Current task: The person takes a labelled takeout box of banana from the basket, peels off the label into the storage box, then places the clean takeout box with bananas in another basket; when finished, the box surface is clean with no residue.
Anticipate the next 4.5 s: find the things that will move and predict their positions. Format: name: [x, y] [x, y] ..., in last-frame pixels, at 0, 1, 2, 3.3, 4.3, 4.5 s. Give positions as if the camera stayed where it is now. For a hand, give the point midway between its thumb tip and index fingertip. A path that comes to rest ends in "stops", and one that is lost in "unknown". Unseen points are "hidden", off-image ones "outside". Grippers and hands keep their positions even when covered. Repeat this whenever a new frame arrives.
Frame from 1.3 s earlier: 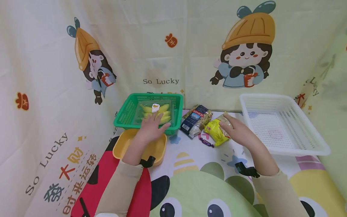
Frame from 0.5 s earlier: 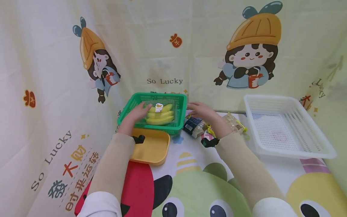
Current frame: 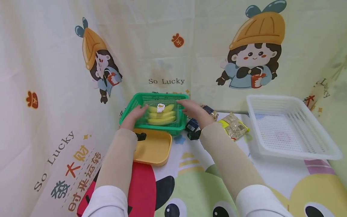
clear plastic box of bananas: [162, 115] [160, 113] [173, 107] [214, 152] [212, 158] [212, 158]
white banana sticker label: [160, 108] [159, 107] [174, 98] [216, 145] [213, 151] [213, 151]
right hand: [177, 101] [171, 100] [193, 96] [241, 146] [237, 149] [236, 150]

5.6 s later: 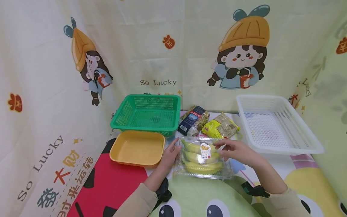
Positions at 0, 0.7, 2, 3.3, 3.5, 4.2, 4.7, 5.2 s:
white banana sticker label: [205, 151] [205, 151] [204, 149] [206, 143] [206, 141] [210, 143] [210, 142] [208, 145]
left hand: [179, 142] [179, 143] [180, 142] [180, 142] [180, 142] [181, 147] [130, 129] [113, 134]
right hand: [217, 150] [208, 158] [210, 154] [208, 144] stops

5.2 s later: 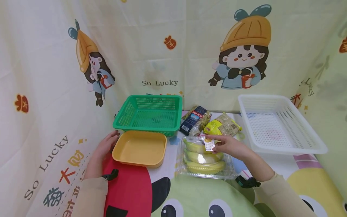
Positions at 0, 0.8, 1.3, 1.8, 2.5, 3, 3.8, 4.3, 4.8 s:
white banana sticker label: [209, 145] [209, 145] [209, 145] [208, 139] [172, 132] [152, 139] [140, 145] [139, 149] [140, 147]
orange plastic tray: [140, 149] [143, 149] [149, 151] stops
left hand: [115, 134] [122, 139] [128, 140] stops
right hand: [209, 144] [209, 144] [209, 145] [208, 138] [173, 132] [151, 139] [139, 146] [138, 149] [139, 149]

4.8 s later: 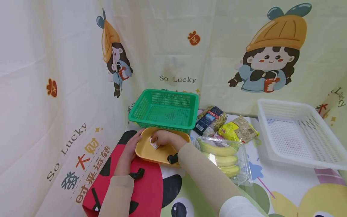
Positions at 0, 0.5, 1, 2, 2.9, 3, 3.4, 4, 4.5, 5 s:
left hand: [143, 133] [142, 133] [142, 133] [142, 133] [151, 130] [161, 132] [193, 141] [202, 143] stops
right hand: [152, 145] [153, 144] [153, 143] [157, 144] [197, 131] [204, 132] [231, 140] [244, 145] stops

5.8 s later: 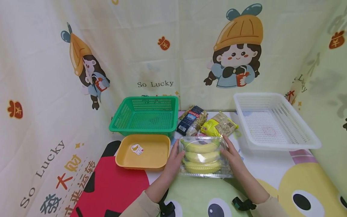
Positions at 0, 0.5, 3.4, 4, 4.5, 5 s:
clear plastic box of bananas: [203, 157] [205, 148] [265, 110] [265, 113] [264, 114] [261, 115]
left hand: [180, 145] [182, 138] [244, 110] [254, 114] [253, 116] [250, 119]
right hand: [223, 142] [227, 134] [296, 107] [295, 109] [294, 116] [291, 116]

